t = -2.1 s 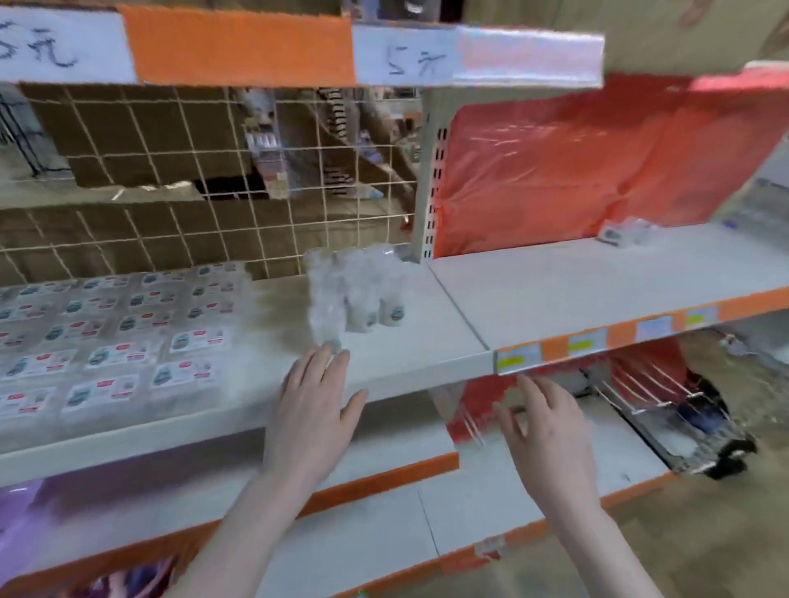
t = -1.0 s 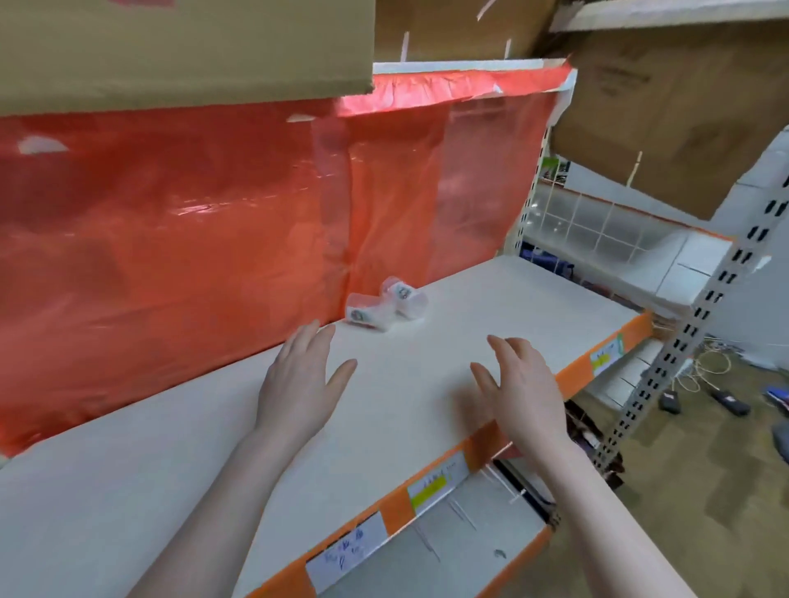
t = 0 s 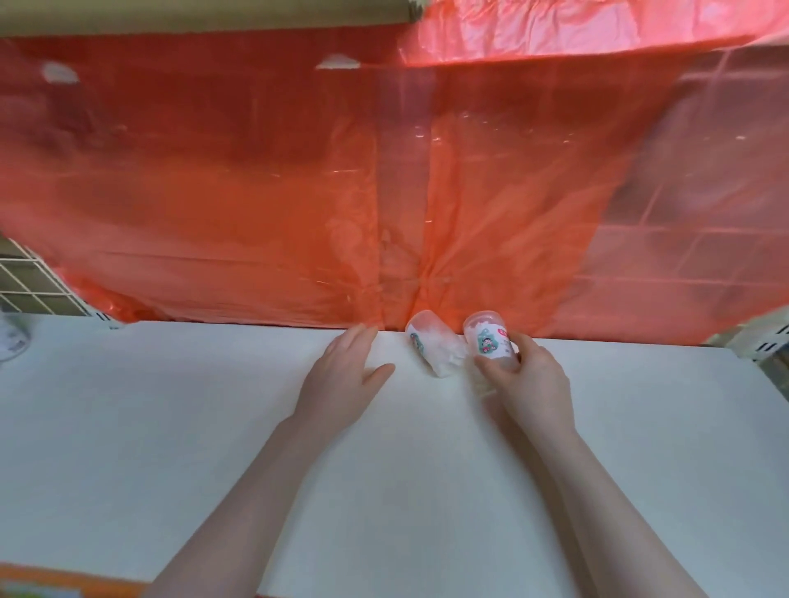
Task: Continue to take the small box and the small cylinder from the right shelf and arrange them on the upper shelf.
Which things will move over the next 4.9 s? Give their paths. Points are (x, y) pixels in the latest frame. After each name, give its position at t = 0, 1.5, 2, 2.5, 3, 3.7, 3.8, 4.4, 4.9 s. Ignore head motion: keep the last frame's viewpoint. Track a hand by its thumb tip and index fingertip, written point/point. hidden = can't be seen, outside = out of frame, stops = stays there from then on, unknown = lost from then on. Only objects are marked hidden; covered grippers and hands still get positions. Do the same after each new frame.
small clear cylinder of floss picks: (435, 343) (466, 361) (452, 341) (415, 369) (417, 373) (234, 435) (154, 466) outside outside
small clear cylinder of floss picks: (491, 343) (544, 387) (550, 389) (565, 411) (564, 413) (412, 429) (346, 443) outside outside
left hand: (388, 358)/(374, 318) (464, 367)/(489, 331) (460, 354)/(460, 313) (426, 375)/(414, 336) (400, 375)/(449, 343) (242, 441)/(240, 380) (153, 475)/(159, 405) outside outside
right hand: (478, 355)/(501, 349) (523, 380)/(538, 349) (537, 391)/(546, 332) (557, 431)/(561, 359) (591, 417)/(538, 366) (408, 428)/(406, 376) (334, 445)/(342, 388) outside outside

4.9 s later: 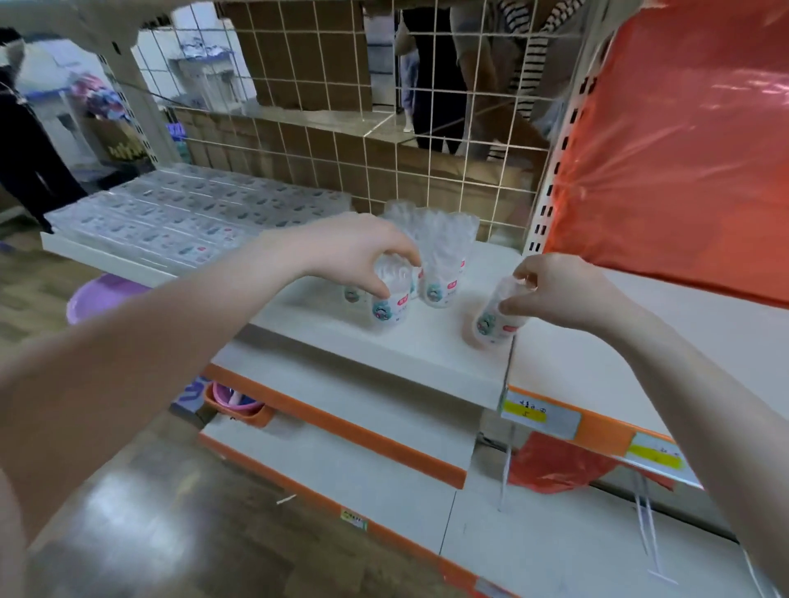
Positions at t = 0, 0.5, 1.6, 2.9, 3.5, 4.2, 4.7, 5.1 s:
small clear cylinder of floss picks: (498, 313) (465, 313) (429, 302) (420, 298) stops
left hand: (390, 291)/(421, 259) (387, 292)/(421, 271) (358, 274)/(387, 243) (355, 249)/(370, 220) (360, 255)/(369, 224) (378, 216)/(387, 211) (399, 199)/(406, 195) (402, 204)/(409, 206)
right hand: (497, 299)/(513, 270) (456, 294)/(487, 286) (424, 299)/(420, 265) (429, 270)/(444, 245) (432, 268)/(448, 245) (467, 246)/(479, 249) (482, 223)/(478, 224) (477, 227)/(482, 230)

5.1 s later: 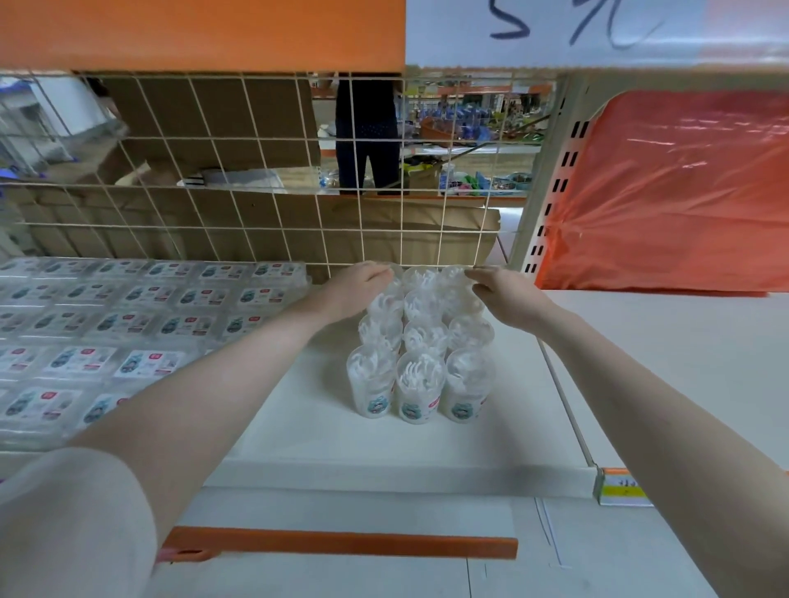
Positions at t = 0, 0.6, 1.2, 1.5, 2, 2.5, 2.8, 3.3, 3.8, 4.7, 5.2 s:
left hand: (390, 273)/(389, 270) (382, 357)/(396, 315) (387, 376)/(400, 331) (382, 383)/(398, 329) (379, 382)/(396, 333) (265, 400)/(272, 329) (105, 404)/(119, 325) (2, 451)/(78, 360) (66, 426)/(104, 344) (138, 425)/(154, 347) (120, 431)/(134, 340)
right hand: (482, 284)/(481, 283) (489, 373)/(473, 345) (464, 379)/(479, 370) (442, 411)/(426, 373) (436, 392)/(432, 387) (418, 371)/(422, 349) (299, 395)/(308, 356) (194, 445)/(206, 371) (248, 449)/(247, 386) (227, 463)/(246, 393) (129, 425)/(219, 342)

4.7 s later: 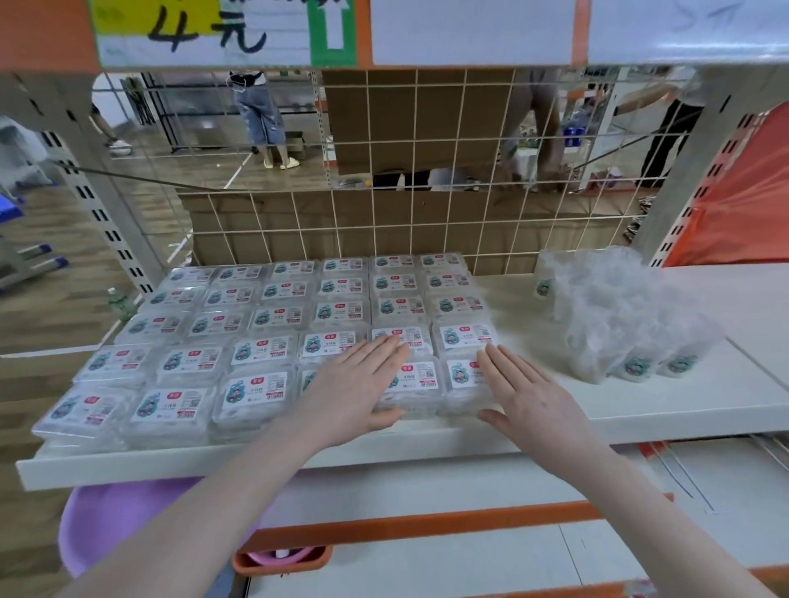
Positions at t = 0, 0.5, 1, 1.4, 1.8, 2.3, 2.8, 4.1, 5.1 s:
left hand: (410, 404)/(410, 332) (401, 410)/(393, 327) (220, 436)/(225, 335) (160, 431)/(155, 356) (162, 428)/(171, 349) (135, 432)/(120, 357) (139, 429)/(129, 353) (126, 307)/(129, 297) (134, 310)/(149, 329)
right hand: (488, 433)/(492, 368) (466, 392)/(461, 324) (373, 382)/(370, 321) (284, 416)/(274, 352) (329, 449)/(318, 384) (285, 442)/(266, 382) (270, 443)/(266, 379) (278, 340)/(315, 307) (337, 322)/(371, 304)

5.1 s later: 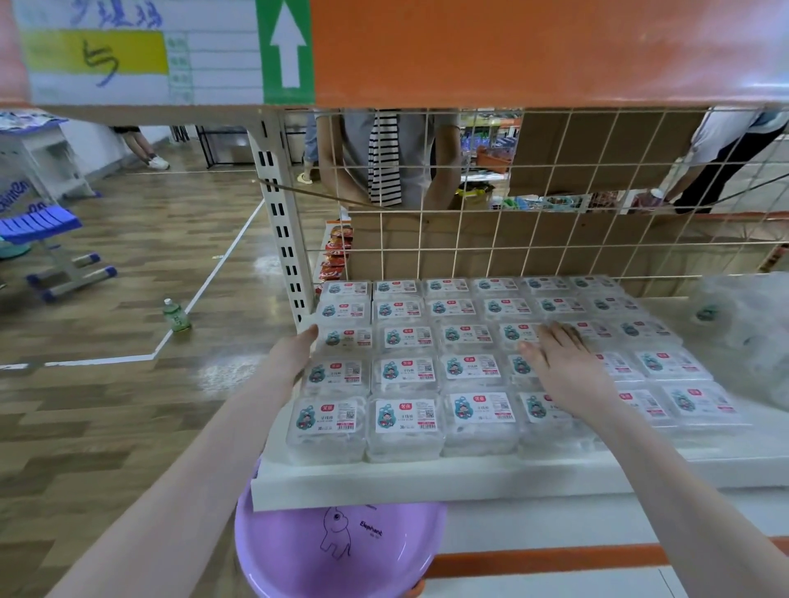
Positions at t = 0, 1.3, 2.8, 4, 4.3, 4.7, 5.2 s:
left hand: (316, 327)/(319, 345) (308, 370)/(310, 375) (359, 304)/(335, 306) (384, 309)/(359, 303) (463, 335)/(431, 307) (494, 362)/(469, 332) (566, 446)/(565, 367)
right hand: (524, 343)/(542, 325) (527, 341)/(542, 333) (608, 302)/(627, 301) (611, 276)/(610, 308) (604, 328)/(595, 308) (602, 351)/(590, 322) (636, 454)/(618, 391)

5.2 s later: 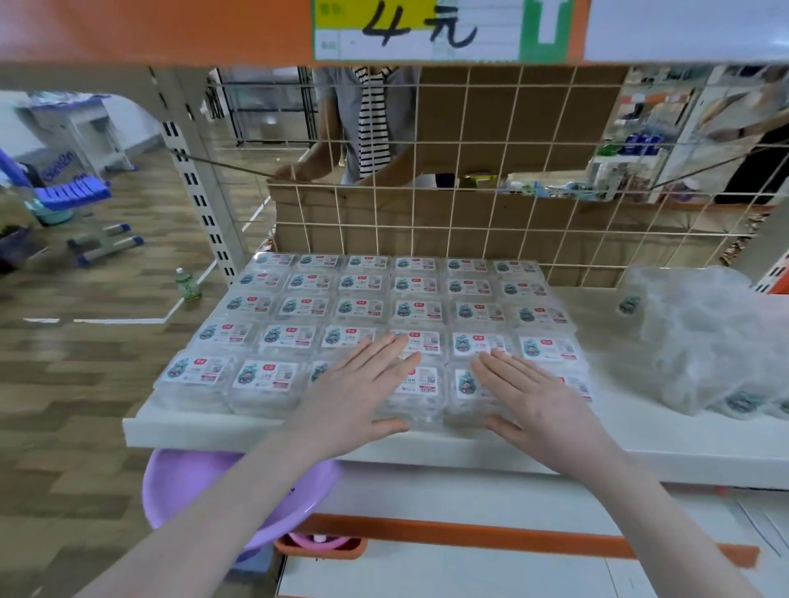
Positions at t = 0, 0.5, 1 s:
left hand: (412, 418)/(419, 343) (428, 428)/(416, 364) (385, 416)/(390, 349)
right hand: (489, 434)/(482, 372) (499, 432)/(498, 374) (509, 437)/(507, 370)

